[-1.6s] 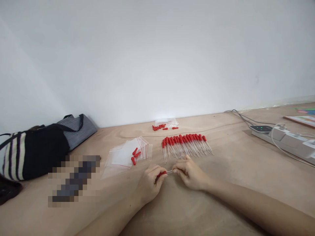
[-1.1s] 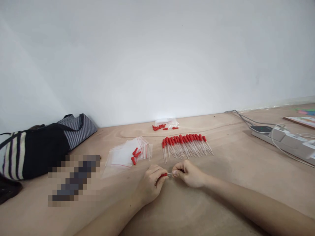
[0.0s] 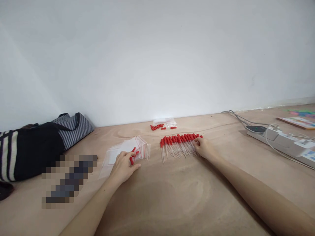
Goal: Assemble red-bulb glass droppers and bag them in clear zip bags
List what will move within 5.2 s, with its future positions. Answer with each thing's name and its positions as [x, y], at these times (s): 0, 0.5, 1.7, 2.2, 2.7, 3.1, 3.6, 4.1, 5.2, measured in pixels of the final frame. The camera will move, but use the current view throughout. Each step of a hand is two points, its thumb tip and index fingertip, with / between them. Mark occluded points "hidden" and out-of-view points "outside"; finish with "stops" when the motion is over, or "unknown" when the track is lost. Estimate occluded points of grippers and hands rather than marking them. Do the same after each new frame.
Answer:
red rubber bulb: [131, 160] [131, 160] hidden [159, 162] [160, 168] [160, 168] [160, 167] [159, 165] [162, 170]
clear glass dropper tube: hidden hidden hidden hidden hidden [157, 145] [183, 156] [170, 163] [171, 170]
left hand: [139, 164]/[136, 155] [137, 159]/[134, 153] [148, 156]/[143, 159] [156, 164]/[156, 164] [153, 148]/[149, 151] [156, 147]/[154, 153] [166, 166]/[165, 160] [160, 167]/[160, 169] [165, 171]/[167, 173]
right hand: [195, 143]/[193, 143] [193, 143]/[193, 143] [193, 147]/[192, 148] [186, 154]/[184, 155] [185, 156]/[184, 157] [180, 157]/[179, 158] [180, 150]/[179, 155] [176, 164]/[170, 162] [177, 170]/[172, 173]

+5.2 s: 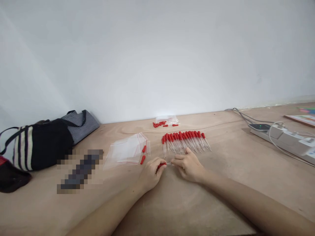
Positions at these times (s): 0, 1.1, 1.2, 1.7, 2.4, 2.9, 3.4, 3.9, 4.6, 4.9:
red rubber bulb: [162, 165] [157, 151] [152, 144] [158, 138] stops
clear glass dropper tube: [171, 164] [166, 157] [160, 157] [160, 150] stops
red rubber bulb: [144, 149] [144, 149] [144, 149] [144, 149] [145, 148] [166, 160] [172, 162] [174, 161] [167, 158] [163, 157]
clear glass dropper tube: [155, 146] [155, 146] [155, 146] [155, 146] [155, 146] [155, 146] [155, 147] [163, 143] [177, 151] [171, 157]
left hand: [165, 166]/[167, 167] [163, 151]/[161, 153] [160, 146]/[158, 148] [161, 138]/[160, 138] [146, 149]/[144, 150] [165, 162]/[165, 161] [155, 147]/[152, 150] [159, 149]/[159, 154] [167, 159]/[169, 161] [164, 160]/[164, 159]
right hand: [177, 164]/[172, 167] [169, 162]/[165, 165] [172, 162]/[167, 159] [179, 157]/[175, 155] [179, 157]/[176, 155] [175, 160]/[171, 153] [176, 162]/[172, 162] [175, 155]/[173, 156] [181, 152]/[176, 152] [176, 160]/[170, 160]

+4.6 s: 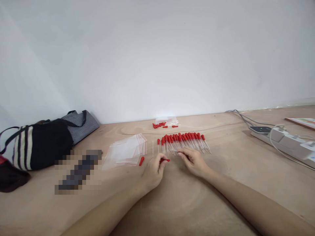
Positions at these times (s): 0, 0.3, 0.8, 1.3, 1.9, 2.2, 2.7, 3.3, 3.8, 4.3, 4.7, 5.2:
red rubber bulb: [166, 160] [162, 159] [160, 162] [160, 167] [161, 169] [154, 152] [155, 147] [156, 142] stops
clear glass dropper tube: [176, 153] [170, 159] [169, 162] [170, 166] [170, 168] [166, 160] [161, 156] [155, 151] stops
red rubber bulb: [142, 161] [142, 161] [142, 161] [142, 161] [142, 161] [142, 161] [142, 161] [141, 162] [150, 160] [161, 158] [171, 165] [164, 161]
clear glass dropper tube: [152, 148] [152, 148] [152, 148] [152, 148] [152, 148] [152, 148] [152, 148] [152, 148] [148, 150] [163, 156] [181, 160] [172, 161]
left hand: [166, 161]/[168, 162] [164, 161]/[163, 160] [164, 164]/[164, 163] [165, 169]/[166, 166] [167, 168]/[168, 167] [160, 152]/[157, 151] [161, 145]/[157, 135] [144, 158]/[142, 157] [150, 146]/[148, 145] [165, 151]/[162, 157] [174, 162]/[171, 164] [163, 164]/[167, 160]
right hand: [180, 154]/[176, 153] [175, 162]/[169, 161] [174, 165]/[170, 167] [175, 167]/[172, 170] [172, 167]/[171, 175] [169, 166]/[165, 166] [178, 161]/[173, 155] [178, 160]/[174, 156] [178, 160]/[174, 156] [175, 156]/[173, 156] [181, 147]/[179, 154] [177, 162]/[170, 161]

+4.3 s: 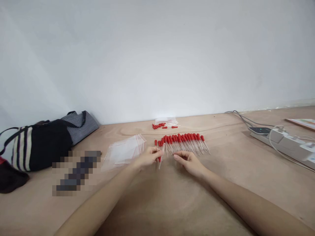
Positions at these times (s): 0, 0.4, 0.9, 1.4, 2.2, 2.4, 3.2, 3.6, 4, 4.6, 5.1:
red rubber bulb: [159, 159] [170, 166] [162, 162] [162, 162] [161, 168] [162, 169] [146, 146] [153, 140] [152, 143] stops
clear glass dropper tube: [161, 157] [180, 161] [171, 162] [170, 162] [170, 166] [170, 168] [159, 157] [152, 153] stops
left hand: [164, 152]/[161, 158] [173, 164]/[170, 165] [162, 165]/[166, 161] [163, 164]/[167, 163] [165, 168]/[167, 170] [166, 169]/[168, 172] [153, 146]/[151, 143] [157, 144]/[152, 138] [156, 146]/[155, 144] [148, 165]/[148, 162] [135, 159]/[136, 162]
right hand: [174, 157]/[172, 157] [180, 148]/[178, 155] [176, 163]/[169, 162] [175, 165]/[168, 163] [175, 166]/[170, 169] [174, 168]/[170, 171] [172, 164]/[168, 159] [179, 158]/[175, 155] [179, 159]/[176, 160] [182, 178]/[175, 167] [182, 175]/[175, 166]

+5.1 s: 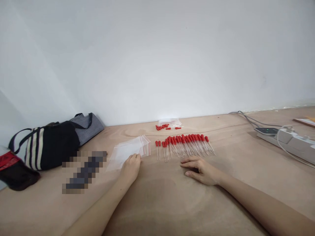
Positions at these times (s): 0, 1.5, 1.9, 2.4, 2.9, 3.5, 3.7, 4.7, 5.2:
clear zip bag: [123, 158] [165, 181] [167, 176] [165, 172] [164, 171] [166, 173] [169, 176] [175, 175] [174, 173]
red-bulb glass dropper: hidden hidden hidden hidden [185, 139] [184, 158] [175, 174] [173, 172] [173, 172]
left hand: [140, 159]/[141, 162] [171, 189]/[176, 164] [175, 193]/[172, 160] [174, 187]/[173, 163] [174, 187]/[174, 162] [175, 185]/[174, 162] [180, 189]/[179, 164] [169, 188]/[173, 169] [168, 188]/[173, 172]
right hand: [187, 175]/[180, 166] [189, 212]/[174, 189] [188, 211]/[172, 190] [184, 145]/[184, 146] [182, 132]/[184, 135] [192, 149]/[192, 151] [182, 173]/[182, 172] [192, 140]/[192, 139] [187, 135]/[188, 135]

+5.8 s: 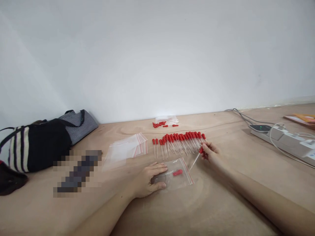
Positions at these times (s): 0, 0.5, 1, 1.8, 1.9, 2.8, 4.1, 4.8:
red-bulb glass dropper: [198, 156] [186, 170] [202, 155] [195, 158] [192, 161] [172, 172] stops
red-bulb glass dropper: hidden hidden hidden hidden hidden [187, 141] [194, 160] [200, 156]
right hand: [202, 144]/[201, 146] [195, 162]/[195, 161] [209, 146]/[209, 147] [203, 151]/[203, 150] [199, 155]/[199, 154] [184, 137]/[185, 138] [199, 149]/[199, 151] [206, 146]/[206, 148]

